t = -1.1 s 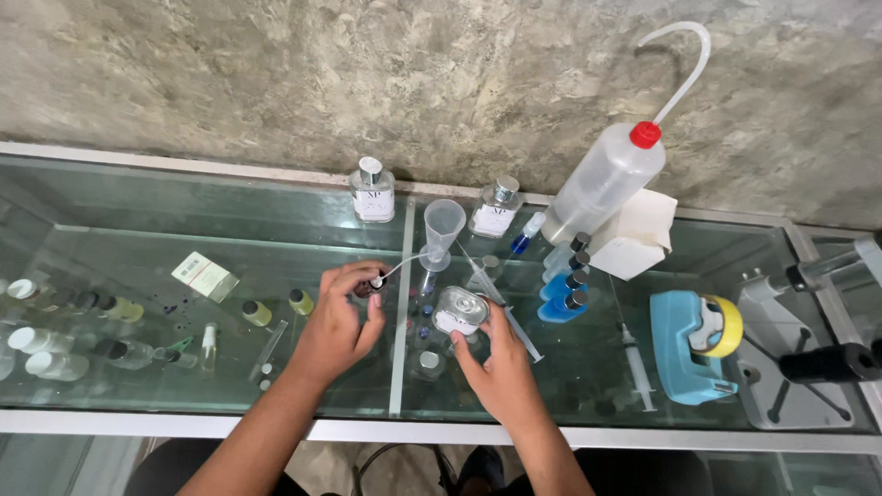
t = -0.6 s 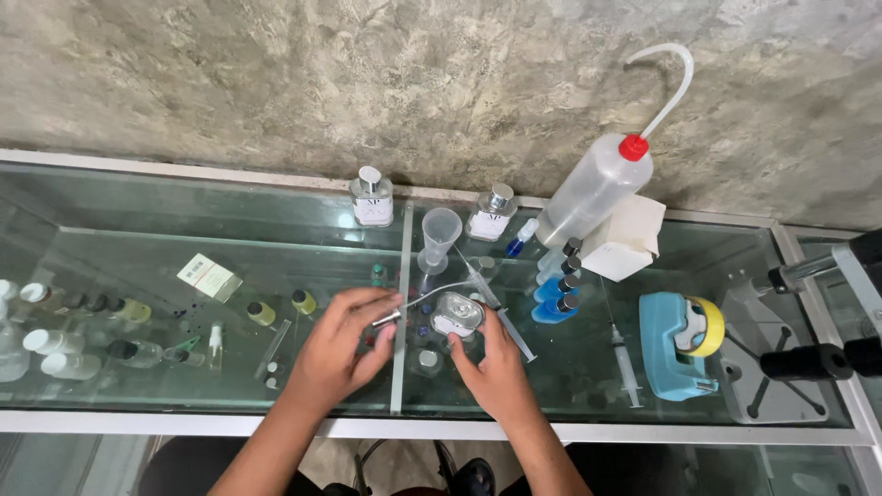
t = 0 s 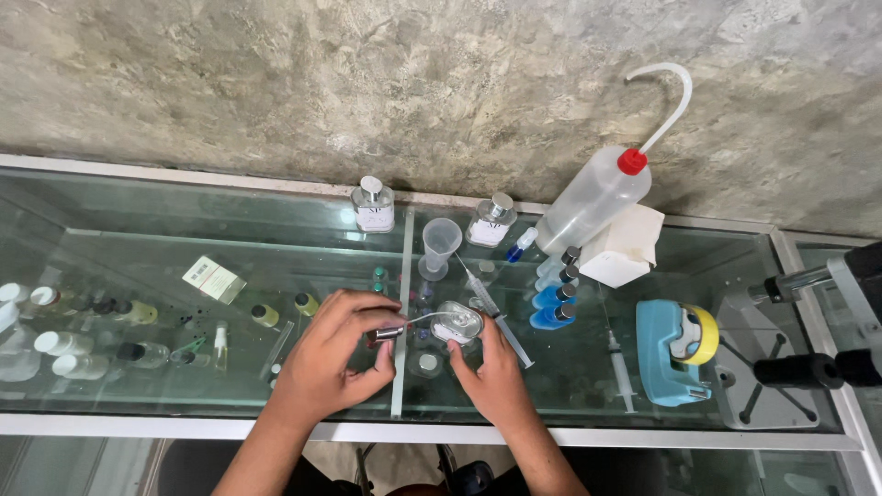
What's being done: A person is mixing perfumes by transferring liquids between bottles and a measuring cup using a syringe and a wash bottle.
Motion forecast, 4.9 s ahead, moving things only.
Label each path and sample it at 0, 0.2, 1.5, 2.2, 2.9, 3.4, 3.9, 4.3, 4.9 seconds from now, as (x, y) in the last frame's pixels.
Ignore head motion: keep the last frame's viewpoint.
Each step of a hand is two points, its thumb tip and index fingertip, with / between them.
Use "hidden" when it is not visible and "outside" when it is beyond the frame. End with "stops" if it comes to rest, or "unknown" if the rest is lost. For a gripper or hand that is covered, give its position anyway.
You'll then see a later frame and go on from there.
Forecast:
silver spray cap with dip tube: (387, 332) (389, 330) (467, 315) stops
left hand: (390, 341)/(400, 319) (391, 338)/(403, 320) (466, 326)/(480, 311) (475, 329)/(471, 319) (471, 328)/(474, 318) (487, 337)/(476, 321) (479, 324)/(462, 307) (468, 325)/(477, 303) (476, 329)/(476, 294)

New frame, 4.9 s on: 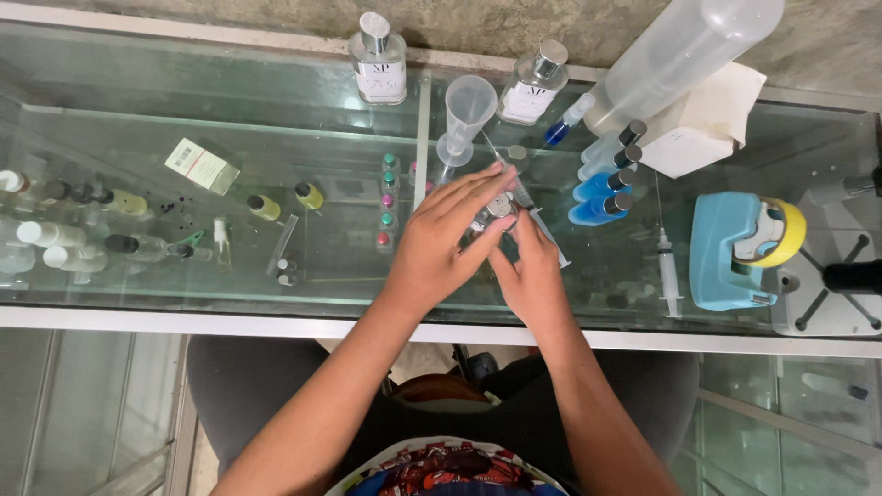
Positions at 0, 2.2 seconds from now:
clear glass perfume bottle with white label: (489, 220) (444, 49)
silver spray cap with dip tube: (500, 205) (452, 2)
left hand: (512, 219)/(515, 174) (453, 50)/(428, 20)
right hand: (487, 238)/(500, 202) (470, 249)/(478, 216)

